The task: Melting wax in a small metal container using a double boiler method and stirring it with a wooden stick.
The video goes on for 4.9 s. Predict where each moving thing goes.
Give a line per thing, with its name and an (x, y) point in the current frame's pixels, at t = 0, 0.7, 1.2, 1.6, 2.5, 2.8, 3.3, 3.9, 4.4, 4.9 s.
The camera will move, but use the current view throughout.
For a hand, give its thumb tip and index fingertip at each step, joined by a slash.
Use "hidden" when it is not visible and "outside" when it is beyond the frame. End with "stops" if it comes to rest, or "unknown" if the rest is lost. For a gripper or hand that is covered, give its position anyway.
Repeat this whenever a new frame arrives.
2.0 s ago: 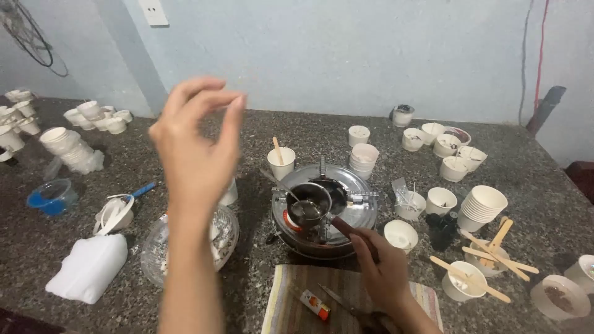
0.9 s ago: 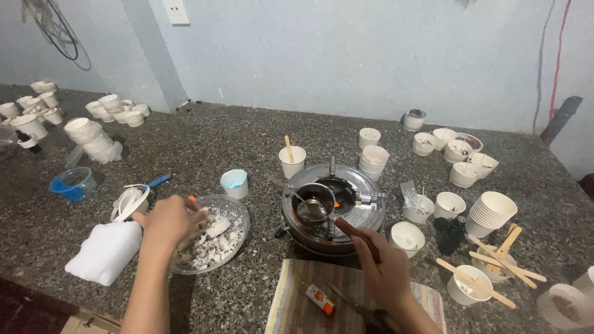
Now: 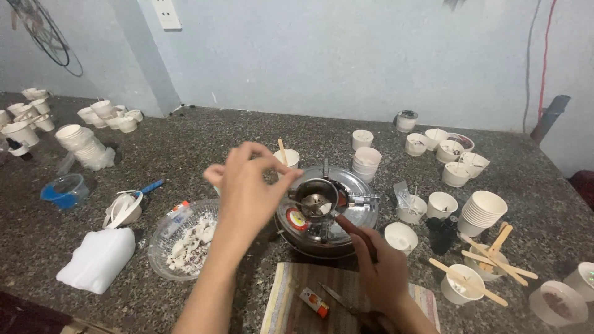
small metal pot with wooden handle: (317, 199) (330, 187) (340, 185) (340, 185) (339, 189) stops
thin metal spoon: (299, 202) (307, 192) (332, 173) (331, 172) (338, 176) (337, 177) (331, 177) (328, 178) (325, 181) (334, 181)
left hand: (303, 175)/(289, 174) (306, 192)/(294, 169) (327, 149)/(335, 154) (335, 154)/(337, 170) (343, 163)/(345, 175) (342, 161)/(343, 180) (342, 160)/(345, 169) (337, 159)/(332, 183) (330, 159)/(327, 177) (341, 162)/(339, 183)
right hand: (356, 240)/(351, 228) (367, 233)/(366, 221) (372, 227)/(367, 216) (373, 225)/(367, 214) (371, 223)/(359, 210) stops

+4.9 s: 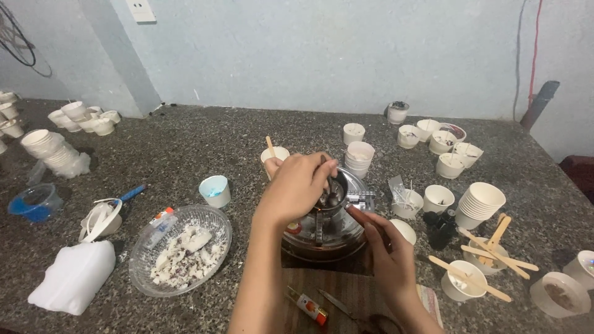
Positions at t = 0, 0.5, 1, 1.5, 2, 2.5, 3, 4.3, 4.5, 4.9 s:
thin metal spoon: (329, 186) (330, 184) (321, 183) (315, 184) (323, 187) (331, 184) (324, 182) (329, 184) (326, 187) (331, 185)
left hand: (334, 161)/(333, 183) (334, 159)/(338, 169) (329, 159)/(332, 170) (319, 156)/(322, 172) (326, 162)/(326, 184) (334, 161)/(337, 177) (330, 162)/(334, 171) (334, 168)/(339, 171) (328, 165)/(328, 186) (337, 167)/(339, 182)

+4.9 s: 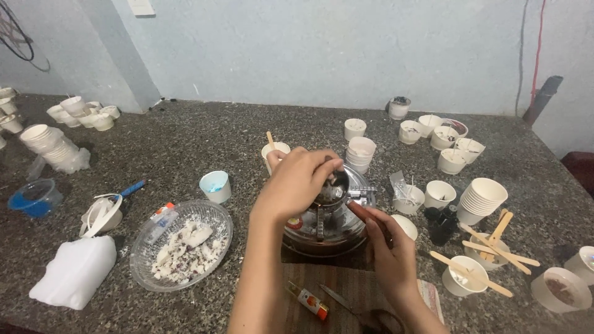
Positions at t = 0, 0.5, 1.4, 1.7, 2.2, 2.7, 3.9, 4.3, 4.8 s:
small metal pot with wooden handle: (332, 187) (333, 186) (336, 183) (336, 182) (332, 184) (333, 186) (337, 180) (340, 177) (334, 185)
thin metal spoon: (332, 180) (326, 178) (327, 180) (327, 176) (320, 179) (327, 181) (327, 173) stops
left hand: (339, 161)/(340, 177) (332, 159)/(337, 161) (334, 156)/(334, 177) (333, 156)/(338, 164) (327, 153)/(326, 171) (335, 158)/(334, 179) (336, 153)/(341, 164) (330, 151)/(337, 158) (331, 148)/(334, 169)
right hand: (368, 219)/(356, 206) (370, 219)/(357, 207) (375, 219)/(368, 207) (374, 220)/(368, 207) (373, 223)/(366, 208) (372, 221)/(366, 209) (376, 221)/(369, 206) (379, 220)/(373, 207) (372, 222)/(360, 208)

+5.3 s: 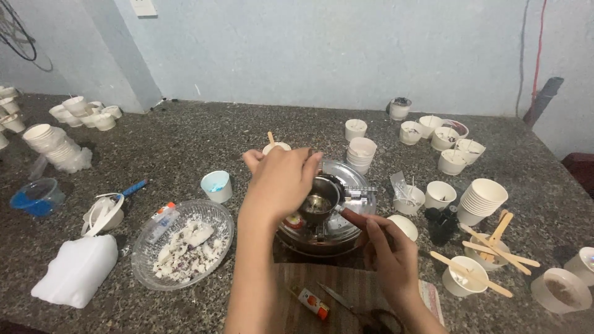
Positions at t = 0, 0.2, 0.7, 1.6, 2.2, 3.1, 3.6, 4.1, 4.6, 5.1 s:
thin metal spoon: (311, 191) (314, 189) (325, 188) (319, 192) (314, 196) (324, 196) (326, 193) (326, 191) stops
left hand: (320, 153)/(312, 184) (328, 159)/(320, 181) (336, 166)/(335, 189) (331, 157)/(318, 189) (326, 157)/(315, 188) (342, 176)/(340, 187) (341, 176)/(339, 192) (337, 175)/(318, 203) (329, 166)/(318, 194) (332, 155)/(319, 184)
right hand: (372, 223)/(358, 221) (374, 225)/(361, 221) (376, 223)/(364, 221) (378, 231)/(371, 222) (375, 228)/(366, 224) (382, 220)/(368, 220) (384, 217)/(371, 223) (385, 219)/(373, 218) (386, 220)/(373, 218) (390, 219)/(377, 219)

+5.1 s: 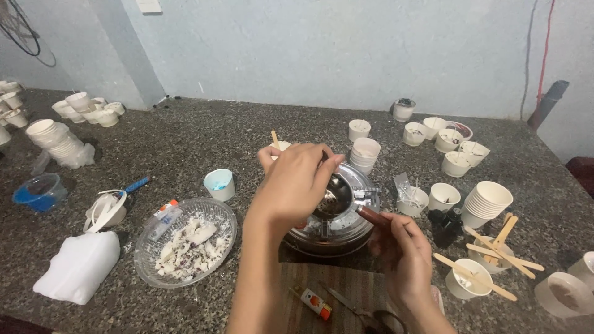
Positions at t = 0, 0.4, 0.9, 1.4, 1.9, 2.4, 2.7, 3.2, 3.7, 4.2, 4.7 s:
small metal pot with wooden handle: (334, 197) (339, 198) (343, 196) (336, 197) (331, 200) (315, 207) (316, 212) stops
thin metal spoon: (329, 187) (341, 176) (341, 177) (334, 193) (326, 184) (299, 208) stops
left hand: (339, 155)/(325, 185) (353, 171)/(334, 198) (351, 170)/(333, 197) (332, 166)/(320, 198) (341, 162)/(326, 188) (295, 160)/(273, 192) (237, 157)/(226, 165) (190, 223)/(187, 225) (203, 224)/(182, 224) (199, 215)/(180, 226) (289, 193)/(287, 201)
right hand: (394, 220)/(382, 221) (396, 220)/(385, 219) (400, 219)/(389, 220) (394, 224)/(384, 221) (393, 223)/(379, 222) (382, 223)/(368, 226) stops

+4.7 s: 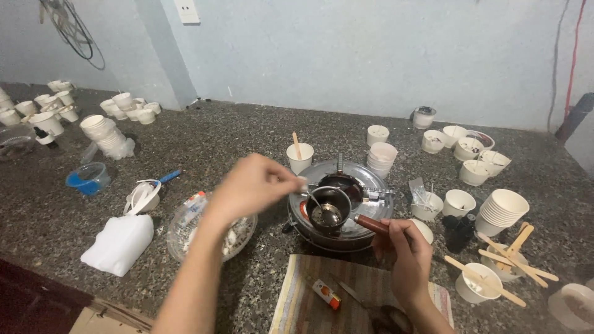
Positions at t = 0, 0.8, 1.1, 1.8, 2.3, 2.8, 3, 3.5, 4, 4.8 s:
small metal pot with wooden handle: (329, 209) (333, 207) (340, 202) (357, 191) (361, 185) (348, 183) (345, 181) (350, 184) stops
thin metal spoon: (313, 199) (313, 199) (329, 192) (341, 166) (341, 166) (330, 173) (334, 168) (346, 175) (345, 174) (354, 175)
small white wax chunk: (303, 184) (355, 188) stops
left hand: (307, 184)/(305, 193) (342, 164)/(336, 188) (336, 170)/(339, 194) (269, 257)/(275, 268) (303, 266)/(275, 261) (325, 144)/(317, 149) (332, 141)/(334, 158) (349, 142)/(343, 169) (354, 144)/(348, 160) (363, 152)/(357, 173)
right hand: (394, 223)/(380, 226) (398, 222)/(384, 226) (405, 222)/(389, 223) (420, 219)/(409, 219) (419, 218)/(406, 215) (395, 220)/(382, 213) stops

